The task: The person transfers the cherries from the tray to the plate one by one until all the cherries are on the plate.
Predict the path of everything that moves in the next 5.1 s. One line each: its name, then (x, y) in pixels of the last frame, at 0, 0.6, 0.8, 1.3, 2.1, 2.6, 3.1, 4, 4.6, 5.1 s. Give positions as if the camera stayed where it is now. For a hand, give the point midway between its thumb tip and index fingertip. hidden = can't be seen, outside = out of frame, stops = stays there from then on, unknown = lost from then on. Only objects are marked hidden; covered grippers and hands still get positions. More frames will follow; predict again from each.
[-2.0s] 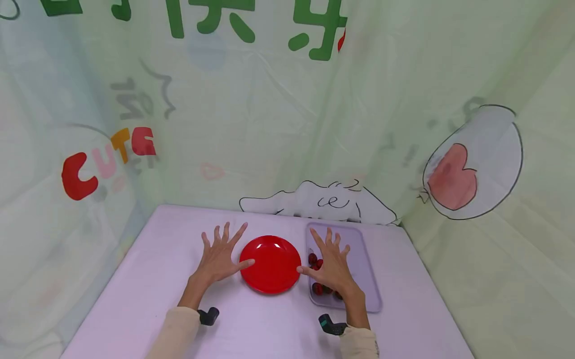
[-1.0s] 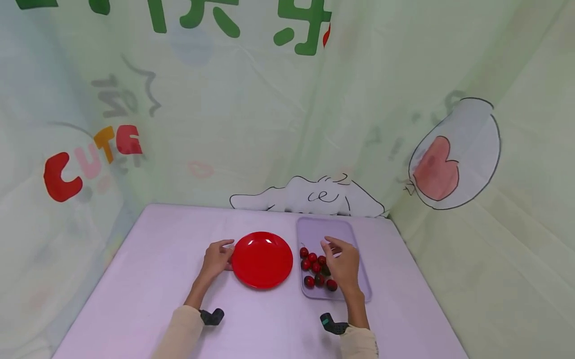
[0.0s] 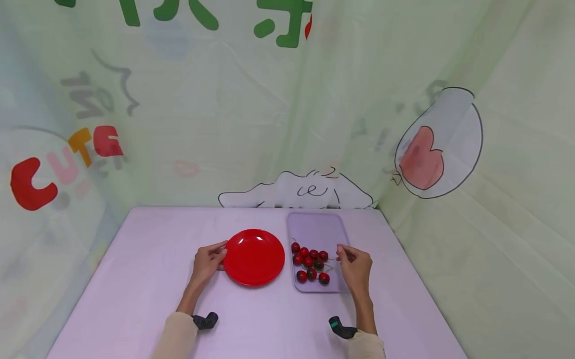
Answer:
right hand: (352, 246) (355, 252) (353, 254) (350, 261) (345, 266) (345, 267) (345, 266) (345, 260) stops

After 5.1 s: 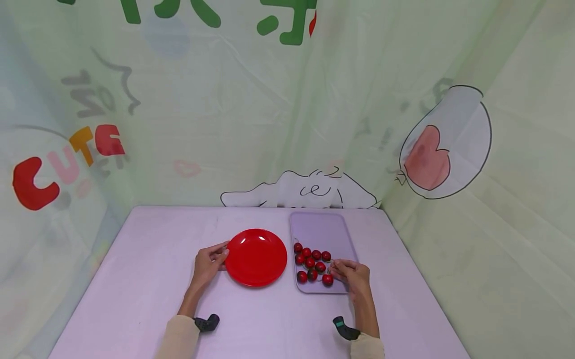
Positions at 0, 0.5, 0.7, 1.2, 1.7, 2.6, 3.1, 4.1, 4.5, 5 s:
pair of red cherries joined by stems: (324, 273) (325, 272) (325, 272) (326, 271) (326, 270) (327, 265) (326, 264) (322, 261) (318, 259) (313, 258)

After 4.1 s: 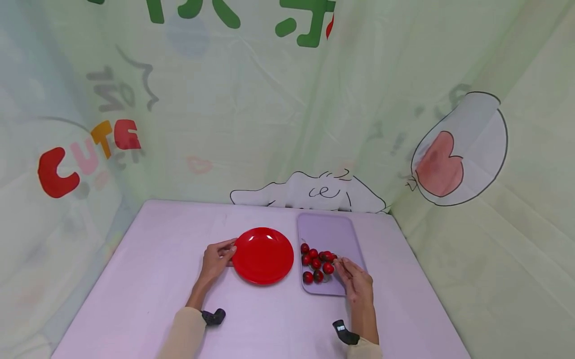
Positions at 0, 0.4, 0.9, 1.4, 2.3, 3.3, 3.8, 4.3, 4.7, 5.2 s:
pair of red cherries joined by stems: (329, 262) (325, 260) (320, 259) (313, 259) (302, 255) (284, 258) (278, 258) (271, 257) (267, 258) (260, 258)
right hand: (356, 258) (353, 256) (348, 255) (339, 253) (331, 248) (312, 247) (307, 247) (302, 245) (296, 245) (289, 244)

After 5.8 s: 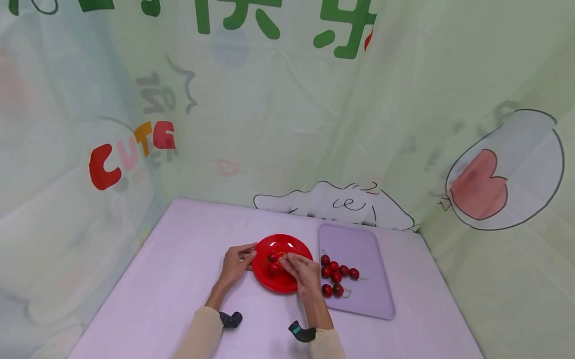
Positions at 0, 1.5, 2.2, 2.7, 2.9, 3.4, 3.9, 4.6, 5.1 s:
right hand: (304, 251) (296, 251) (294, 251) (293, 254) (292, 255) (288, 258) (285, 261) (290, 258) (307, 252)

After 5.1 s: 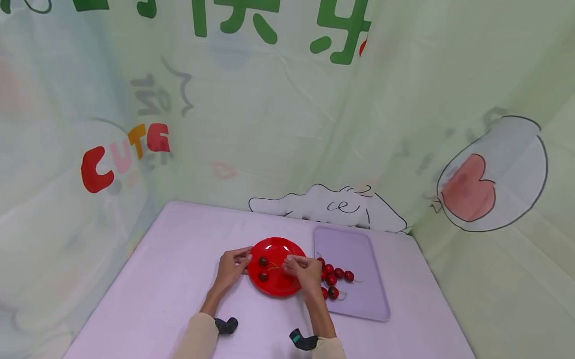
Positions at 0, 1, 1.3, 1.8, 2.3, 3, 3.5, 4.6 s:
right hand: (302, 255) (335, 261) (348, 266) (365, 274) (370, 284) (364, 289) stops

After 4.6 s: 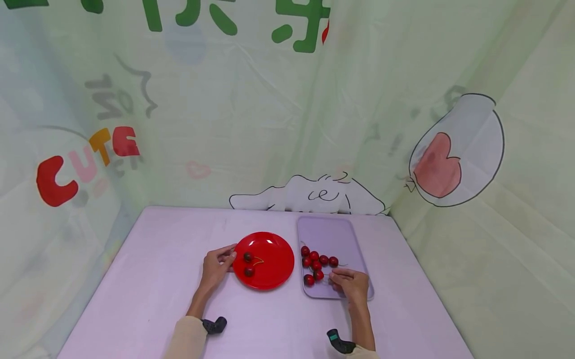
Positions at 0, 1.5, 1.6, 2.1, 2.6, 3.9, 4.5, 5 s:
pair of red cherries joined by stems: (317, 270) (320, 271) (320, 271) (321, 269) (321, 268) (311, 266) (304, 263) (300, 262)
right hand: (345, 272) (345, 269) (345, 269) (346, 269) (347, 269) (337, 265) (331, 263) (327, 262)

